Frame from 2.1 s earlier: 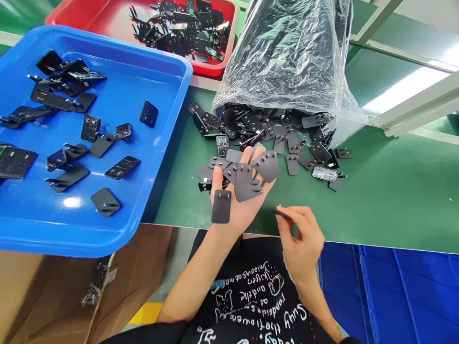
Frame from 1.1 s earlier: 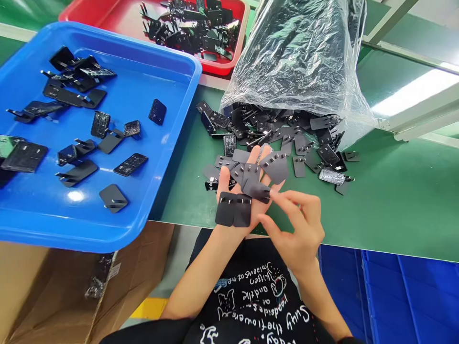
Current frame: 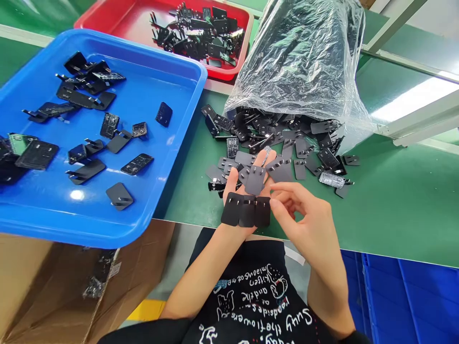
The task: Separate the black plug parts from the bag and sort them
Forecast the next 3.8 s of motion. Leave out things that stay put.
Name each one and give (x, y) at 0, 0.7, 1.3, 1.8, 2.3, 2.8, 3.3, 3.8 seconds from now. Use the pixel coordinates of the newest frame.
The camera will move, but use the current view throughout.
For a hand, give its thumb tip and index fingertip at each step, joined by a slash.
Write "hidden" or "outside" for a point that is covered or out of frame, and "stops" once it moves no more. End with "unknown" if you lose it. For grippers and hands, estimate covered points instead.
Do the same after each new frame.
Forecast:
handful of black plug parts: (256, 189) (253, 193) (251, 197) (252, 196) (253, 197) (262, 197) (258, 194) (256, 198)
black plug part: hidden hidden (244, 180) (246, 180) (244, 182) (244, 185) (245, 182) (208, 69)
black plug part: (255, 181) (253, 183) (251, 183) (260, 185) (259, 186) (262, 188) (260, 185) (256, 185)
right hand: (274, 199)/(268, 190) (246, 173)/(247, 175) (261, 173)/(265, 178) (267, 172)/(263, 184) (290, 178)/(281, 182) (317, 190)/(311, 191) (303, 180)/(304, 168) (222, 77)/(236, 82)

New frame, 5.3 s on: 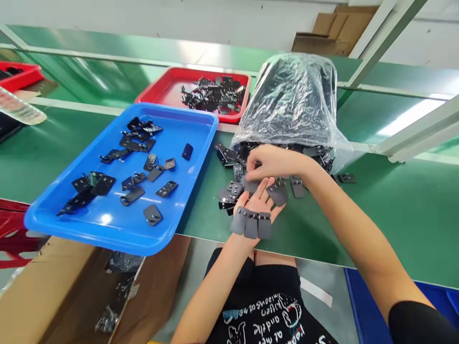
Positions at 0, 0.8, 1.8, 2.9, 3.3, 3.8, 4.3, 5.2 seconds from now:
handful of black plug parts: (258, 212) (254, 203) (263, 221) (262, 230) (254, 219) (250, 219) (255, 221) (271, 227)
black plug part: (251, 225) (247, 216) (252, 244) (263, 227) (243, 177) hidden hidden hidden
black plug part: (239, 221) (234, 213) (232, 241) (244, 239) (234, 233) (224, 233) (234, 237) (248, 245)
left hand: (250, 188)/(264, 175) (241, 185)/(255, 172) (236, 192)/(257, 167) (243, 196)/(263, 180) (234, 195)/(250, 179) (231, 193)/(252, 176) (234, 195)/(254, 175) (239, 198)/(268, 177)
right hand: (244, 171)/(251, 172) (303, 206)/(298, 208) (305, 205)/(299, 207) (265, 216)/(262, 222) (243, 164)/(237, 168) (263, 242)/(258, 213) (241, 262)/(251, 215) (278, 276)/(289, 223)

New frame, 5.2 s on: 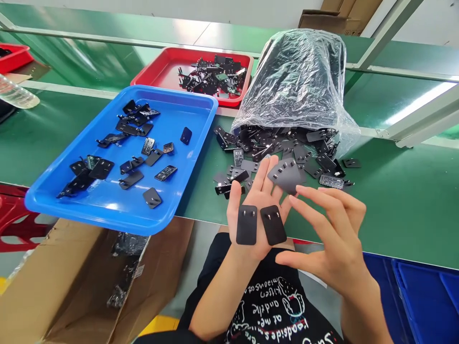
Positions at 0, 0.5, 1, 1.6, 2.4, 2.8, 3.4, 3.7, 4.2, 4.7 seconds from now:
handful of black plug parts: (271, 207) (274, 217) (265, 222) (268, 205) (275, 212) (281, 212) (280, 217) (273, 217) (268, 207) (266, 207)
black plug part: (247, 225) (247, 235) (243, 212) hidden hidden hidden hidden hidden hidden hidden
left hand: (238, 179)/(269, 156) (236, 182)/(273, 157) (241, 185)/(263, 171) (233, 178)/(261, 163) (255, 183)/(287, 178) (259, 183)/(293, 176) (262, 183)/(303, 187) (261, 184)/(295, 185) (257, 181)/(288, 179) (251, 178)/(288, 176)
right hand: (277, 253)/(290, 201) (268, 257)/(279, 212) (230, 187)/(246, 196) (278, 212)/(264, 165) (280, 216)/(273, 177) (299, 216)/(298, 171) (319, 213)/(318, 167) (388, 185)/(363, 174) (367, 187)/(348, 184) (366, 189)/(347, 186)

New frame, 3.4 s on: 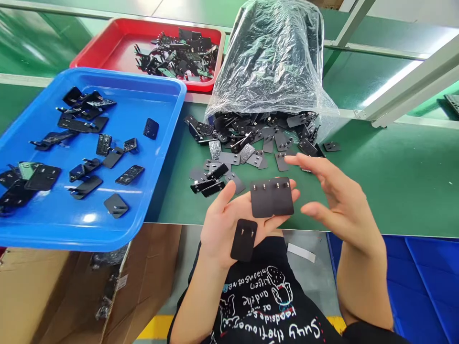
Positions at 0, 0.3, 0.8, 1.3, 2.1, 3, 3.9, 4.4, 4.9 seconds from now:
handful of black plug parts: (263, 210) (257, 211) (251, 202) (248, 202) hidden (97, 201) stops
heap of black plug parts: hidden hidden hidden hidden hidden (219, 167) (207, 169) (220, 177) (241, 182)
left hand: (237, 179)/(281, 179) (237, 181)/(274, 178) (233, 178)/(267, 172) (224, 175)/(265, 169) unknown
right hand: (296, 209)/(293, 157) (364, 170)/(340, 160) (345, 172)/(327, 171) (344, 174)/(327, 172) (323, 179)/(314, 177) (218, 160)/(216, 146) (196, 130)/(191, 137) (219, 123)/(204, 125) (254, 204)/(256, 187)

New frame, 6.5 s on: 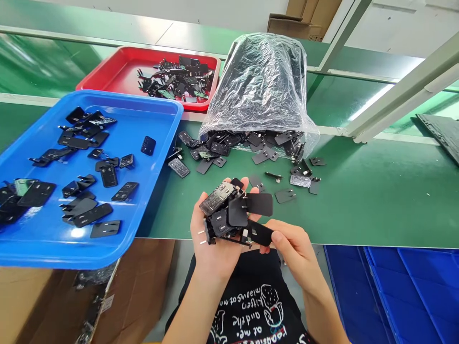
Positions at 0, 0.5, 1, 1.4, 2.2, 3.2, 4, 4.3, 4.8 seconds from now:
heap of black plug parts: (231, 212) (194, 197) (189, 199) (190, 199) (163, 217) (220, 210) (223, 207) (220, 207) (222, 211)
black plug part: (260, 233) (299, 182) (305, 164) (300, 163) hidden hidden hidden hidden hidden
black plug part: hidden hidden hidden hidden hidden (258, 206) (254, 192) (245, 206) (254, 206)
left hand: (204, 194)/(224, 185) (166, 188)/(188, 177) (165, 189)/(186, 178) (166, 190)/(186, 178) (139, 209)/(150, 192) (209, 192)/(225, 183) (211, 191)/(224, 182) (207, 190)/(221, 182) (206, 191)/(224, 183)
right hand: (273, 233)/(263, 256) (304, 192)/(293, 190) (313, 177)/(302, 169) (305, 179)/(291, 177) (186, 124)/(177, 127) (248, 222)/(247, 219) (267, 213)/(251, 199) (257, 226)/(246, 213) (263, 217)/(257, 223)

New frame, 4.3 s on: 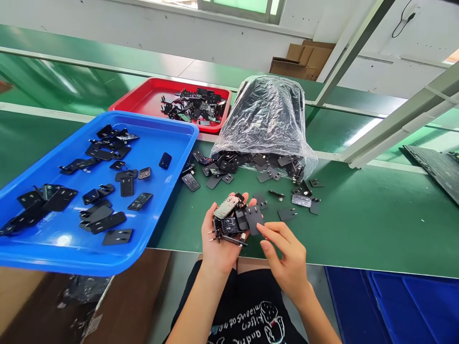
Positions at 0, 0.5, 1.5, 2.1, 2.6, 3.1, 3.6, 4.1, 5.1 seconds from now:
heap of black plug parts: (231, 220) (233, 223) (202, 219) (231, 180) (232, 170) (228, 164) (223, 160) (226, 161) (228, 165)
black plug part: (254, 220) (262, 220) (227, 153) hidden hidden hidden hidden hidden hidden
black plug part: hidden hidden hidden (249, 153) (244, 149) (242, 146) (246, 135) (266, 110) hidden
left hand: (219, 204)/(233, 197) (220, 204)/(236, 198) (190, 207)/(204, 197) (220, 161)/(235, 160) (231, 154)/(234, 157) (224, 149)/(233, 148) (217, 146)/(225, 142) (221, 148)/(230, 145) (221, 151)/(231, 149)
right hand: (264, 239)/(255, 226) (270, 231)/(265, 237) (236, 154)/(238, 163) (243, 159)/(231, 153) (239, 156)/(230, 157) (249, 145)/(242, 138) (251, 134)/(251, 141) (274, 112)/(270, 120) unknown

